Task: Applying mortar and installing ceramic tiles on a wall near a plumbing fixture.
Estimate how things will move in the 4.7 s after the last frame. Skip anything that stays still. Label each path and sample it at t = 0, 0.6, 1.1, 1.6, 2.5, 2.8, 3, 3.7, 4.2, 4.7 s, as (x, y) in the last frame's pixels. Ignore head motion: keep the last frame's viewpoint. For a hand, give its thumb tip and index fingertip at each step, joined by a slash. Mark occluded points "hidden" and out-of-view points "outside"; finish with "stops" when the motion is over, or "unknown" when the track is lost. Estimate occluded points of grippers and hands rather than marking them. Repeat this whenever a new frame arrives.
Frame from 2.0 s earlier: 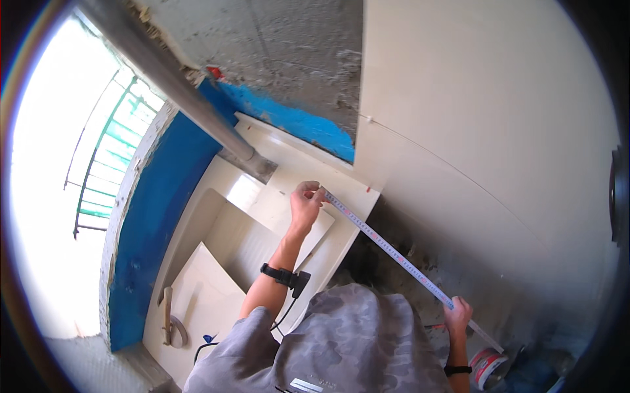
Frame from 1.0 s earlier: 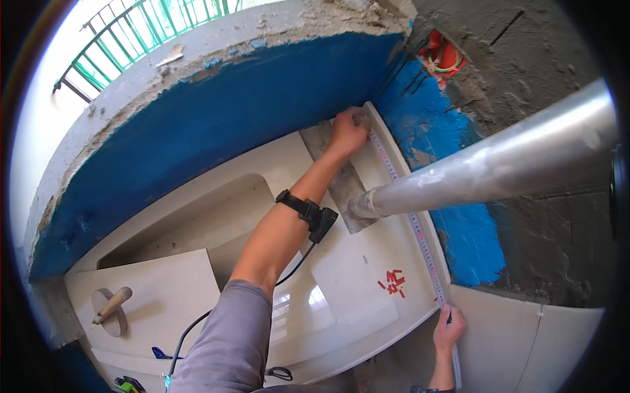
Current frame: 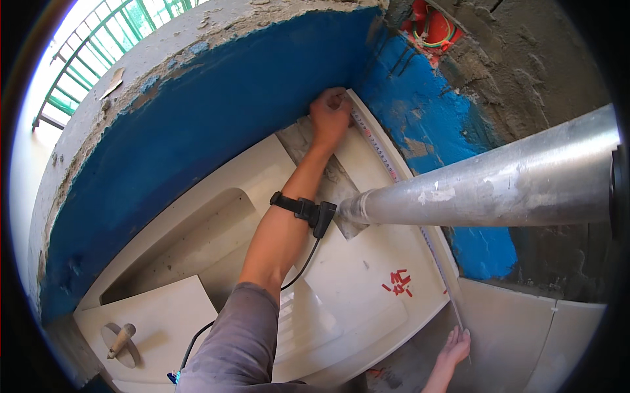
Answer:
white measuring tape strip: (430, 246) (439, 234) (437, 244) (442, 252) (441, 251) (440, 251) (440, 247) (438, 248) (444, 261) (441, 259)
left hand: (351, 99)/(348, 92) (352, 93)/(350, 84) (345, 141)/(347, 138) (363, 155)/(362, 151) (358, 147)/(356, 138) (352, 142)/(349, 132) (347, 131)/(344, 120) (330, 102)/(327, 89) (333, 99)/(333, 89) (326, 90)/(320, 79)
right hand: (463, 333)/(464, 329) (474, 321)/(471, 315) (468, 316)/(464, 308) (469, 302)/(467, 297) (469, 302)/(467, 298) (468, 302)/(466, 298) stops

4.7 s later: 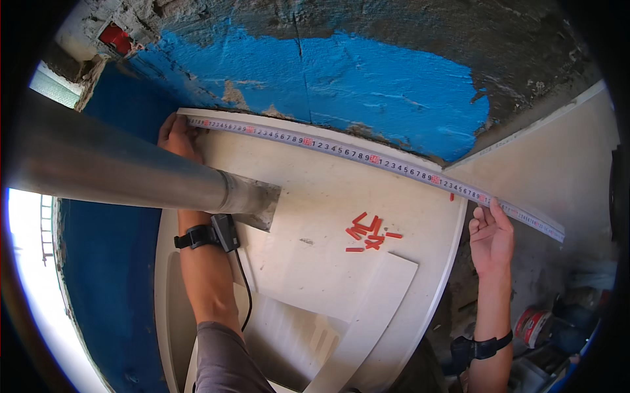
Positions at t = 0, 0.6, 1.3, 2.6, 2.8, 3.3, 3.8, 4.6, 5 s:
white measuring tape strip: (405, 169) (399, 169) (399, 167) (403, 169) (407, 169) (402, 168) (402, 168) (395, 167) (393, 162)

